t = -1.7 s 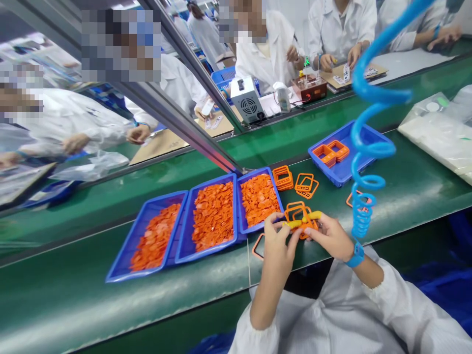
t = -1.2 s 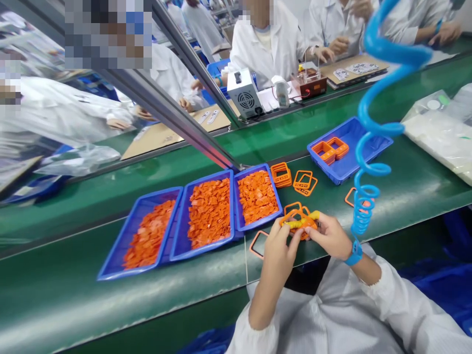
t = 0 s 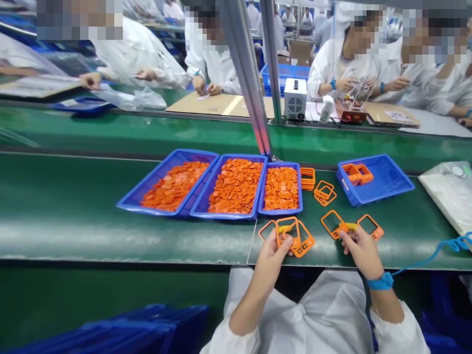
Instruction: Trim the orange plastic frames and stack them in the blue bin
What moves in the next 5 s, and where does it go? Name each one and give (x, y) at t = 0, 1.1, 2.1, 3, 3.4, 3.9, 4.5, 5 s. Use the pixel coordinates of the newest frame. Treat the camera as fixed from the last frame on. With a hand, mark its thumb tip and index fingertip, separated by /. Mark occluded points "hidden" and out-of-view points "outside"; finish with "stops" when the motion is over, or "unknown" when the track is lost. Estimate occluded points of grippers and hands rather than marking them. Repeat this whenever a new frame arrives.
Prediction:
orange plastic frame: (289, 234) (299, 233) (298, 226) (298, 227) (301, 223) (303, 224) (313, 215) (315, 217)
orange plastic frame: (299, 239) (307, 243) (306, 237) (307, 237) (308, 232) (309, 233) (314, 226) (315, 226)
left hand: (292, 236)/(291, 238) (249, 178)/(256, 179) (298, 241)/(299, 243) (291, 239)/(297, 231) (235, 194)/(237, 192) (251, 196)/(251, 198) (299, 238)/(302, 238) (303, 236)/(298, 232)
right hand: (339, 230)/(339, 231) (308, 236)/(301, 231) (309, 236)/(303, 233) (309, 235)/(304, 233) (310, 232)/(308, 231) (313, 230)/(308, 230) (319, 224)/(314, 221) (319, 222)/(314, 220)

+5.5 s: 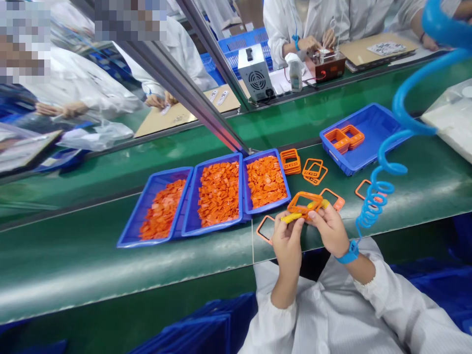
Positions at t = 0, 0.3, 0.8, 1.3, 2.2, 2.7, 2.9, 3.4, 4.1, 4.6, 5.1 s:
orange plastic frame: (305, 204) (304, 206) (299, 210) (301, 204) (302, 204) (297, 208) (296, 209) (296, 204) (290, 210) stops
orange plastic frame: (308, 213) (307, 215) (302, 218) (299, 217) (303, 219) (302, 223) (300, 224) (300, 219) (297, 226) stops
left hand: (301, 217)/(299, 214) (299, 217)/(298, 211) (299, 219)/(292, 213) (291, 219)/(291, 213) (156, 200)/(159, 198) (160, 195)/(154, 196) (144, 197)/(146, 195) (253, 224)/(253, 216) (279, 222)/(281, 219) (284, 225)/(290, 212) (281, 224)/(282, 223)
right hand: (309, 210)/(306, 205) (308, 212)/(304, 205) (303, 213)/(296, 206) (304, 210)/(297, 204) (305, 213)/(303, 210) (302, 218)/(300, 213) (300, 218)/(299, 214) (302, 213)/(301, 210) (294, 218)/(298, 216) stops

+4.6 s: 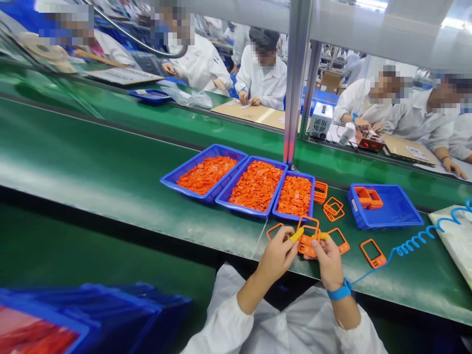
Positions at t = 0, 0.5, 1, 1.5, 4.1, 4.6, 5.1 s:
left hand: (296, 242)/(306, 233) (295, 239)/(295, 239) (293, 239)/(296, 237) (292, 239)/(294, 239) (240, 207)/(254, 194) (231, 173)/(227, 174) unknown

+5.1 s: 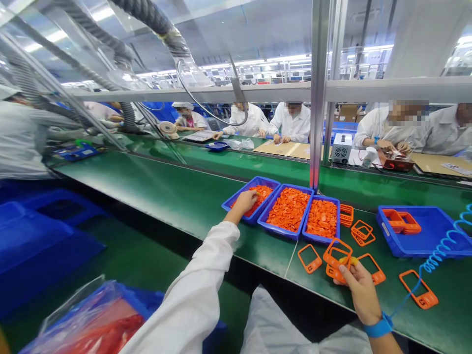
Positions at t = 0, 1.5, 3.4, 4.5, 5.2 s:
orange plastic frame: (338, 254) (348, 252) (348, 266) stops
orange plastic frame: (337, 271) (344, 266) (354, 283) (332, 262) (327, 264)
right hand: (340, 264)/(337, 260) (348, 258)/(344, 257) (350, 272)/(353, 279) (333, 277)/(330, 262) (334, 274)/(330, 267)

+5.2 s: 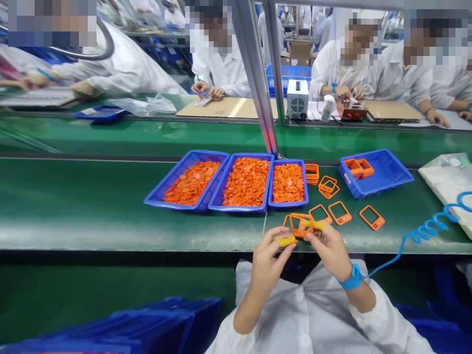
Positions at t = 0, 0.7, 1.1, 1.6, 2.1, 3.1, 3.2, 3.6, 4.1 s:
orange plastic frame: (340, 213) (340, 213) (340, 213) (340, 213) (338, 212) (338, 214) (339, 216) (342, 215) (312, 222)
orange plastic frame: (299, 225) (299, 236) (297, 239) (288, 243) (272, 229) (269, 225) stops
left hand: (291, 244)/(294, 241) (299, 247)/(298, 240) (295, 247)/(288, 239) (288, 251)/(291, 246) (268, 239)/(268, 242) (207, 174)/(200, 173) (208, 175)/(201, 175) (194, 177)/(196, 175) (230, 189)/(229, 183)
right hand: (307, 233)/(302, 228) (309, 243)/(300, 236) (308, 246)/(302, 253) (296, 247)/(290, 252) (344, 213)/(342, 206) (340, 220)/(339, 216) (343, 221)/(341, 218) (343, 222)/(343, 213) (315, 229)/(313, 216)

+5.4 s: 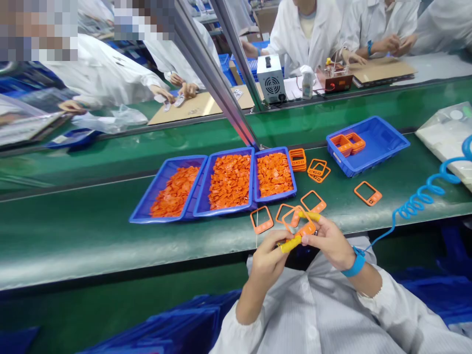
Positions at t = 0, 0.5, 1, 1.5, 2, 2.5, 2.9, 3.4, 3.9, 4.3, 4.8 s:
orange plastic frame: (300, 222) (298, 223) (295, 231) (294, 231) (300, 225) (335, 203) stops
orange plastic frame: (368, 194) (368, 194) (368, 194) (368, 194) (368, 194) (368, 194) (368, 192) (371, 190) (316, 211) (317, 218) (317, 219)
left hand: (288, 245)/(300, 244) (289, 241)/(294, 239) (293, 239)/(294, 235) (295, 239)/(295, 234) (294, 238)/(295, 248) (307, 232)/(307, 231) (306, 230)/(306, 224) (304, 231)/(305, 230) (304, 222)/(304, 219) (301, 221)/(303, 221) (303, 224)/(307, 223)
right hand: (299, 240)/(298, 219) (294, 238)/(295, 220) (294, 237)/(294, 227) (296, 239)/(293, 233) (298, 235)/(298, 228) (336, 211)/(337, 196) (369, 200)/(376, 188) (368, 193)/(373, 192) (312, 223)/(310, 214) (310, 231)/(307, 220) (313, 231)/(308, 220)

